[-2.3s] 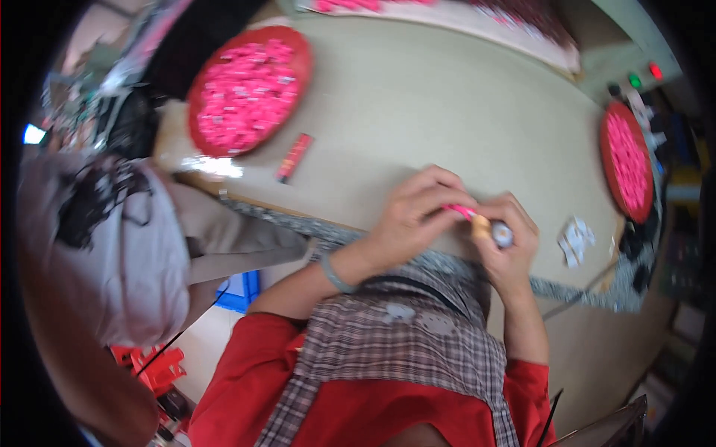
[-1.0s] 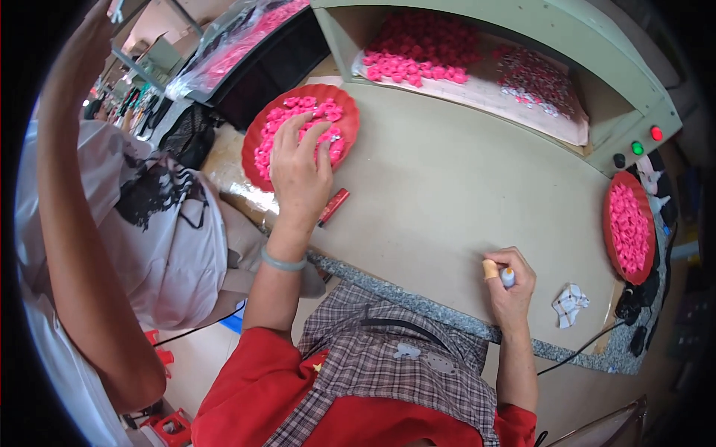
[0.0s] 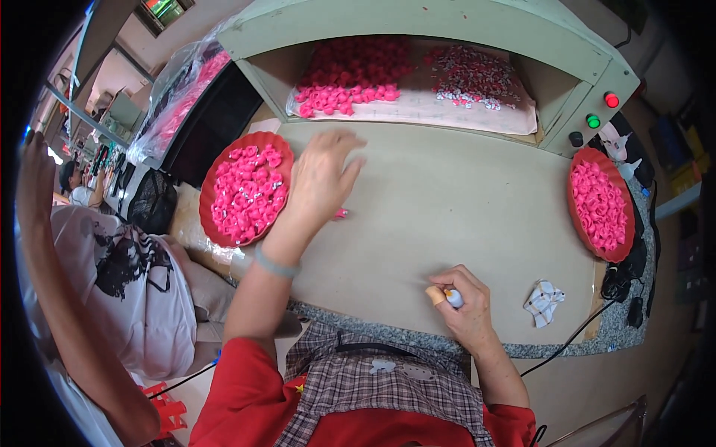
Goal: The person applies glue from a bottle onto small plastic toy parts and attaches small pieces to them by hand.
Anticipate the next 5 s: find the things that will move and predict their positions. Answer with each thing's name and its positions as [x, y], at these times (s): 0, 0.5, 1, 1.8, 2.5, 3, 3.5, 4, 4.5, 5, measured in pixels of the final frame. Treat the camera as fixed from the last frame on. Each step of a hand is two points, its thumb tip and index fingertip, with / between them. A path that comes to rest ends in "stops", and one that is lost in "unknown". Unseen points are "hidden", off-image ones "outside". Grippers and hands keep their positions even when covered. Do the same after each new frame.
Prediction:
glue bottle with orange nozzle: [454, 298] [455, 298] [456, 291] [461, 294] [483, 292] [484, 293] [480, 305] [469, 306] [487, 299] [482, 288]
pink plastic toy body: hidden hidden [406, 59] [403, 274] [404, 293] [400, 289] [406, 289] [407, 289] [408, 286] [409, 283]
left hand: [356, 157]/[358, 141] [398, 70]/[403, 63] [407, 65]/[407, 49] [387, 276]/[407, 256] [399, 302]/[409, 281] [405, 304]/[415, 285] [395, 286]/[413, 273] [396, 291]/[412, 273] [397, 285]/[413, 273] [398, 285]/[413, 267]
right hand: [434, 293]/[436, 281] [436, 293]/[439, 277] [439, 290]/[440, 265] [454, 296]/[458, 274] [479, 297]/[494, 266] [487, 296]/[496, 268] [490, 308]/[498, 280] [474, 316]/[491, 282] [493, 300]/[502, 279] [490, 286]/[494, 268]

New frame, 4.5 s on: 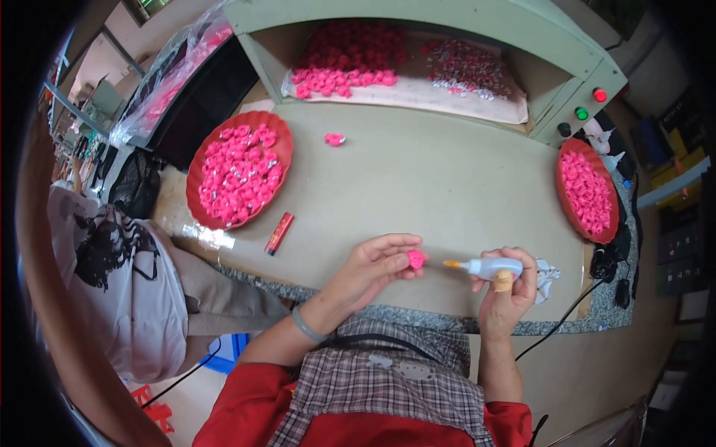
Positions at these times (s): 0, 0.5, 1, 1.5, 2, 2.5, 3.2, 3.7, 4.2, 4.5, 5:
glue bottle with orange nozzle: [494, 268] [489, 258] [490, 261] [479, 271] [478, 270] [476, 270] [477, 275] stops
right hand: [501, 268]/[507, 250] [497, 256]/[498, 240] [498, 262]/[503, 238] [486, 276]/[494, 247] [483, 276]/[493, 247] [481, 278]/[492, 249] [479, 286]/[495, 257] [479, 284]/[495, 258] [475, 289]/[493, 260] stops

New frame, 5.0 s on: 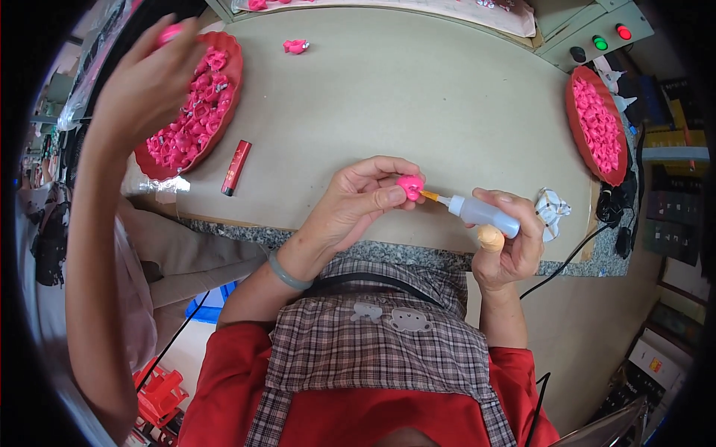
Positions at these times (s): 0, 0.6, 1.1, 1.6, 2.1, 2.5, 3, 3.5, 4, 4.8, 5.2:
glue bottle with orange nozzle: [483, 215] [487, 216] [488, 215] [491, 216] [490, 216] [489, 219] [487, 221] [520, 168] [477, 45] outside [473, 15]
small white and pink toy piece: hidden hidden hidden hidden hidden hidden hidden hidden hidden outside [445, 18]
right hand: [481, 232]/[502, 194] [485, 231]/[504, 198] [487, 232]/[505, 194] [487, 234]/[510, 196] [488, 235]/[511, 197] [486, 235]/[510, 198] [484, 237]/[506, 198] [519, 172]/[534, 153] [476, 39]/[466, 31] outside [448, 18]/[442, 16]

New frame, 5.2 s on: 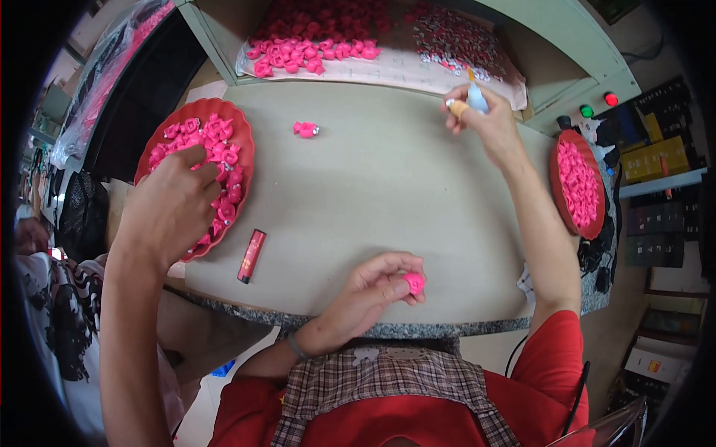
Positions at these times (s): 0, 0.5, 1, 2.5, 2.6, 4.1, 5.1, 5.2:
glue bottle with orange nozzle: [477, 101] [483, 255] [479, 286] [468, 303] [469, 301] [454, 305] [457, 319] [457, 321]
pink plastic toy body: [413, 284] [414, 278] [422, 289] [429, 297] [429, 297] [424, 320] stops
small white and pink toy piece: [450, 103] [454, 258] [451, 286] [440, 298] [440, 298] hidden hidden hidden
left hand: [404, 286]/[420, 271] [405, 277]/[421, 262] [418, 292]/[428, 274] [429, 299]/[437, 283] [429, 299]/[437, 283] [421, 320]/[431, 309] stops
right hand: [453, 104]/[447, 100] [462, 259]/[457, 253] [454, 288]/[452, 277] [439, 307]/[442, 292] [440, 306]/[444, 291] [429, 320]/[435, 310] [426, 339]/[431, 306] [427, 334]/[433, 307]

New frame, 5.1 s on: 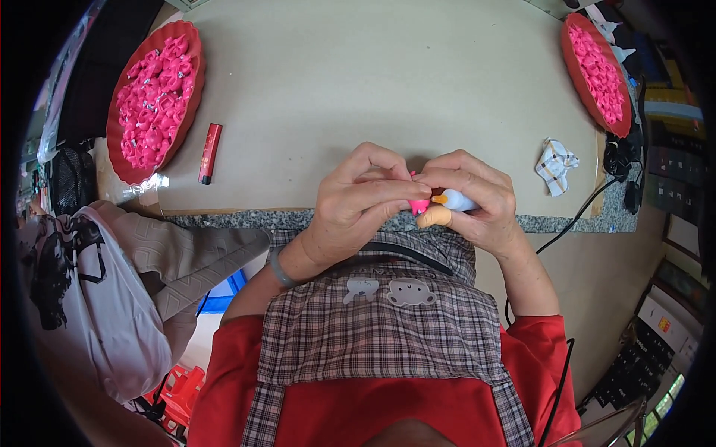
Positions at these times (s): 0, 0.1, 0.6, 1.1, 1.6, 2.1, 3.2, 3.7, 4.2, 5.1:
glue bottle with orange nozzle: [458, 200] [458, 203] [455, 208] [457, 206] [457, 197] [455, 202] [464, 185] [462, 185] [460, 182] [465, 185]
pink plastic toy body: [418, 202] [419, 202] [421, 206] [426, 206] [426, 202] [426, 209] [431, 185] [426, 180] [425, 177] [429, 175]
left hand: [413, 204]/[425, 188] [409, 202]/[422, 187] [411, 202]/[418, 197] [416, 203]/[418, 200] [414, 201]/[425, 186] [414, 209]/[428, 194] [365, 176]/[373, 141] [270, 121]/[266, 101] [294, 16]/[305, 14] [406, 194]/[413, 177]
right hand: [417, 227]/[421, 181] [418, 222]/[422, 183] [414, 215]/[423, 190] [420, 210]/[430, 190] [418, 210]/[430, 183] [418, 213]/[428, 190] [427, 196]/[435, 178] [425, 191]/[433, 173] [425, 190]/[431, 169] [426, 190]/[437, 164]

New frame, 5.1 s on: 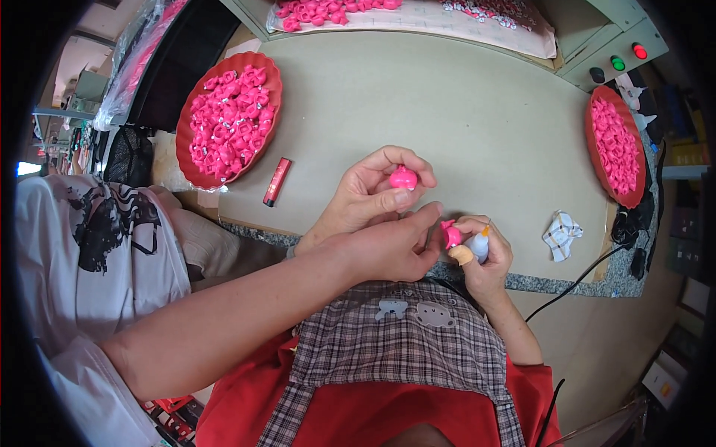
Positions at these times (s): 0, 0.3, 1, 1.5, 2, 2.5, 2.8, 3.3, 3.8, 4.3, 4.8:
glue bottle with orange nozzle: [478, 246] [482, 246] [484, 250] [475, 253] [475, 256] [473, 256] [472, 255] [460, 261] [459, 247] [460, 259] [456, 258]
pink plastic toy figure: [404, 179] [409, 194] [411, 206] [409, 208] [402, 218] [395, 201] [391, 191] [384, 173] stops
pink plastic toy body: [451, 235] [456, 231] [460, 235] [452, 238] [452, 239] [449, 237] [448, 236] [435, 238] [429, 229] [426, 244] [425, 244]
left hand: [431, 247]/[438, 234] [431, 216]/[438, 196] [426, 217]/[441, 188] [423, 222]/[440, 190] [415, 223]/[438, 201] [402, 205]/[423, 182] [394, 197]/[405, 179] [424, 240]/[429, 222] [296, 189]/[300, 194] [333, 244]/[361, 254] [327, 252]/[361, 266]
right hand: [447, 246]/[459, 226] [449, 244]/[463, 225] [452, 244]/[465, 226] [442, 248]/[461, 226] [441, 250]/[461, 229] [441, 249]/[459, 227] [441, 245]/[457, 228] [431, 250]/[447, 227] [421, 248]/[438, 215] [421, 253]/[437, 231] [422, 251]/[436, 231]

